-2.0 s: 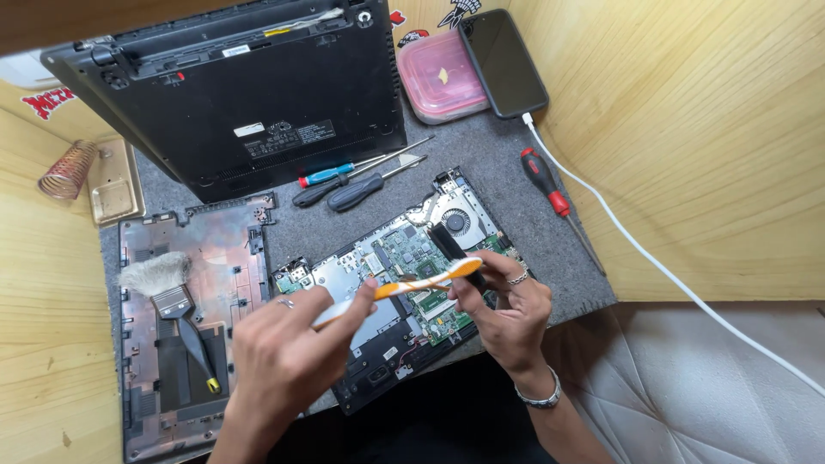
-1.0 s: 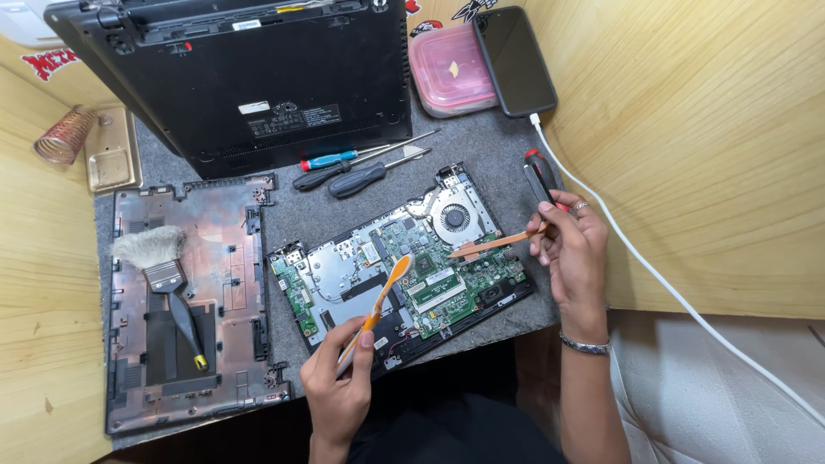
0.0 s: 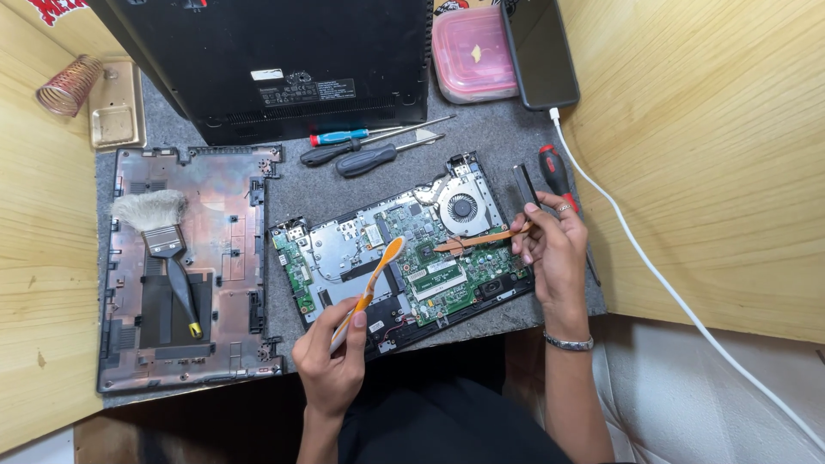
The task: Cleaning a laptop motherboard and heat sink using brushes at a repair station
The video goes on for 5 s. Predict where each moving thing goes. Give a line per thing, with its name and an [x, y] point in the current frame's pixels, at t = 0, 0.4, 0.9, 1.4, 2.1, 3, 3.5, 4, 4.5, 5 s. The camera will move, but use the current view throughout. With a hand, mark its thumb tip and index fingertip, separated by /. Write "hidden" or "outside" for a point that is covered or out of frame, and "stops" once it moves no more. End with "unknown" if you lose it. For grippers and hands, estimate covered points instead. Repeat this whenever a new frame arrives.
orange and white toothbrush: [366, 296] [370, 296] [372, 296] [369, 303] [362, 286] [391, 274] [391, 274] [391, 274] [391, 276] [406, 280]
copper heat sink with black fins: [513, 231] [505, 233] [493, 236] [486, 236] [479, 235] [484, 233] stops
right hand: [529, 206]/[535, 200] [518, 211]/[525, 204] [505, 214]/[513, 205] [493, 214]/[503, 205] [486, 210]/[498, 202] [488, 211]/[505, 209] [491, 221]/[506, 217] stops

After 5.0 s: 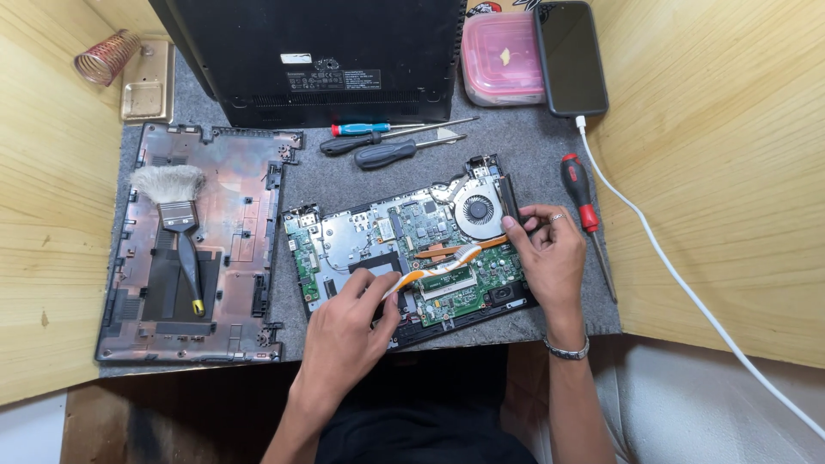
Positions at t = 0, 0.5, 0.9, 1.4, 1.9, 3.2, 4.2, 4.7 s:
orange and white toothbrush: [412, 276] [387, 269] [386, 268] [391, 270] [394, 250] [432, 209] [446, 222] [392, 183]
copper heat sink with black fins: [499, 238] [499, 238] [498, 237] [496, 239] [504, 242] [486, 205] [481, 197] [475, 204]
left hand: [394, 298]/[398, 278] [372, 286]/[378, 278] [368, 286]/[376, 281] [372, 291]/[379, 283] [379, 269]/[389, 248] [413, 234]/[424, 217] [417, 239]/[430, 212] [370, 211]/[382, 192]
right hand: [509, 219]/[521, 213] [510, 216]/[520, 214] [506, 214]/[519, 214] [505, 214]/[521, 217] [513, 217]/[524, 232] [472, 167]/[461, 178] [468, 182]/[468, 193] [471, 178]/[460, 179]

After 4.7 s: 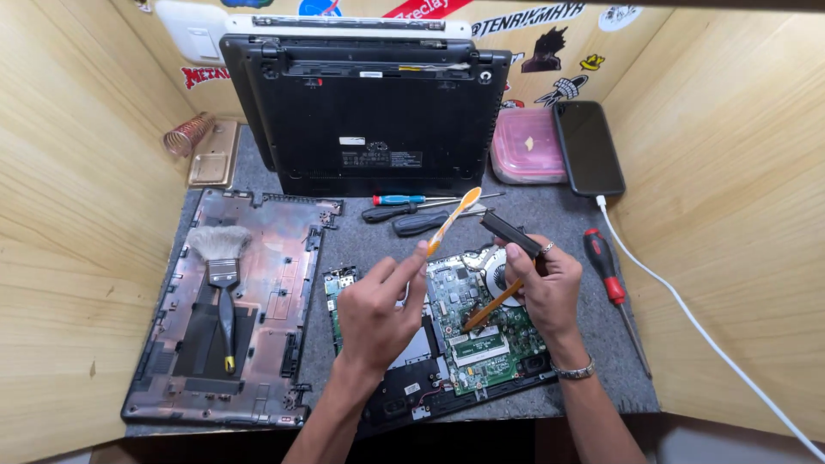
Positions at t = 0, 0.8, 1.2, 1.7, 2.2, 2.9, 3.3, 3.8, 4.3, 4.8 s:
orange and white toothbrush: [433, 246] [480, 279] [476, 270] [462, 260] [488, 279] [485, 268] [406, 230] [467, 266] [478, 286] [453, 270]
copper heat sink with black fins: [516, 268] [517, 273] [514, 268] [523, 272] [528, 270] [535, 271] [533, 271] [527, 283] stops
left hand: [420, 271]/[433, 254] [456, 294]/[471, 271] [457, 291]/[466, 266] [452, 280]/[456, 256] [469, 298]/[481, 272] [464, 287]/[475, 264] [400, 253]/[396, 242] [456, 282]/[458, 262] [461, 301]/[468, 283] [442, 286]/[444, 269]
right hand: [512, 244]/[500, 245] [501, 257]/[507, 246] [504, 254]/[513, 241] [506, 251]/[512, 240] [513, 251]/[522, 241] [514, 253]/[526, 244] [510, 254]/[518, 245] [507, 261]/[510, 250] [507, 260]/[521, 250] [506, 261]/[518, 253]

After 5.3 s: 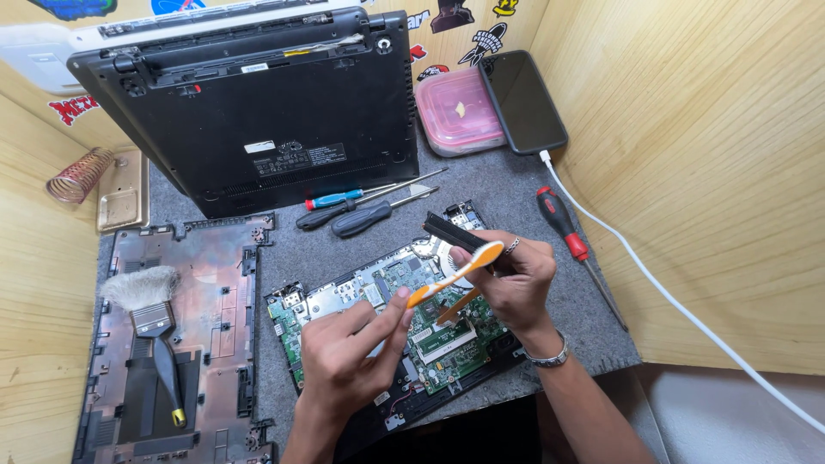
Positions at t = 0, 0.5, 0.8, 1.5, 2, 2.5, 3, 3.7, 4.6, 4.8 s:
orange and white toothbrush: [420, 295] [424, 294] [404, 283] [391, 273] [387, 272] [370, 270] [385, 275] [370, 273] [377, 273] [387, 275]
copper heat sink with black fins: [478, 264] [477, 267] [474, 266] [479, 267] [477, 268] [478, 270] [474, 267] [452, 223] [494, 209] [483, 213]
left hand: [406, 311]/[407, 290] [409, 312]/[415, 293] [393, 299]/[396, 285] [391, 296]/[391, 280] [382, 291]/[380, 277] [365, 291]/[360, 272] [380, 290]/[376, 278] [367, 292]/[363, 284] [370, 290]/[367, 281] [378, 293]/[375, 283]
right hand: [454, 252]/[467, 240] [450, 252]/[464, 242] [451, 255]/[460, 248] [452, 250]/[463, 242] [449, 252]/[462, 240] [448, 256]/[460, 242] [448, 251]/[461, 241] [430, 200]/[432, 196] [463, 183]/[475, 182] [454, 190]/[461, 191]

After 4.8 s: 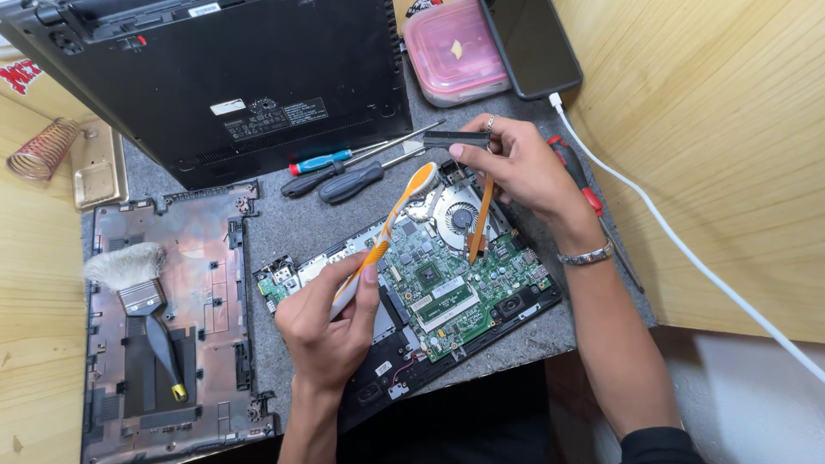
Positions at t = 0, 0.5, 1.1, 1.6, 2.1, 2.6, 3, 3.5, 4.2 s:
orange and white toothbrush: [378, 250] [374, 253] [367, 249] [365, 252] [367, 249] [386, 254] [385, 251] [327, 243] [352, 237]
copper heat sink with black fins: [486, 174] [477, 183] [481, 166] [500, 152] [518, 141] [505, 150] [510, 149] [519, 149] [486, 157]
left hand: [369, 270]/[366, 260] [366, 271]/[361, 263] [358, 264]/[364, 260] [356, 268]/[362, 262] [356, 267]/[362, 261] [381, 279]/[380, 263] [379, 274]/[378, 260] [331, 272]/[323, 264] [353, 270]/[341, 251]
right hand: [452, 150]/[460, 150] [445, 160]/[448, 156] [464, 140]/[463, 137] [488, 110]/[489, 116] [508, 96]/[502, 101] [496, 108]/[502, 114] [503, 104]/[509, 110] [517, 100]/[518, 107] [496, 108]/[465, 136]

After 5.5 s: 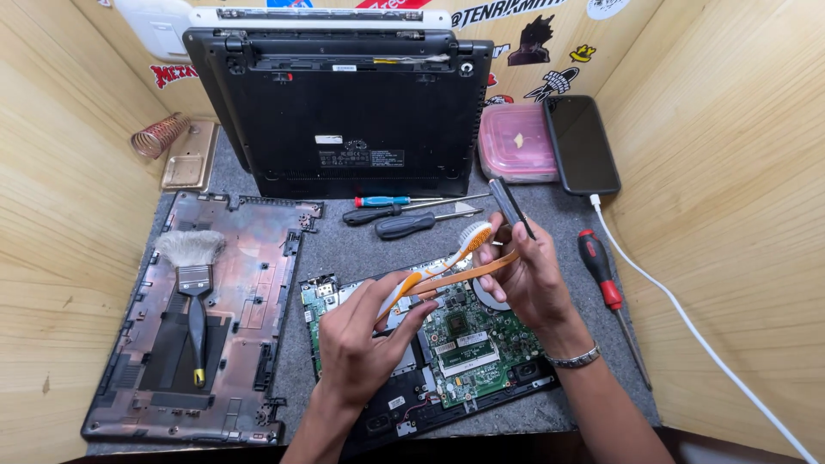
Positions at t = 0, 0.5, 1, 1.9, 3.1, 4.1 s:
orange and white toothbrush: [412, 280] [437, 322] [396, 314] [351, 255] [451, 284] [438, 275]
copper heat sink with black fins: [507, 255] [507, 264] [497, 262] [529, 227] [510, 244] [517, 242]
left hand: [434, 306]/[409, 275] [430, 310]/[400, 281] [394, 321]/[383, 279] [364, 280]/[372, 273] [437, 300]/[444, 277] [430, 295]/[431, 278]
right hand: [519, 228]/[492, 231] [540, 214]/[486, 221] [526, 231]/[490, 205] [494, 229]/[486, 212] [478, 243]/[488, 222] [484, 240]/[491, 215]

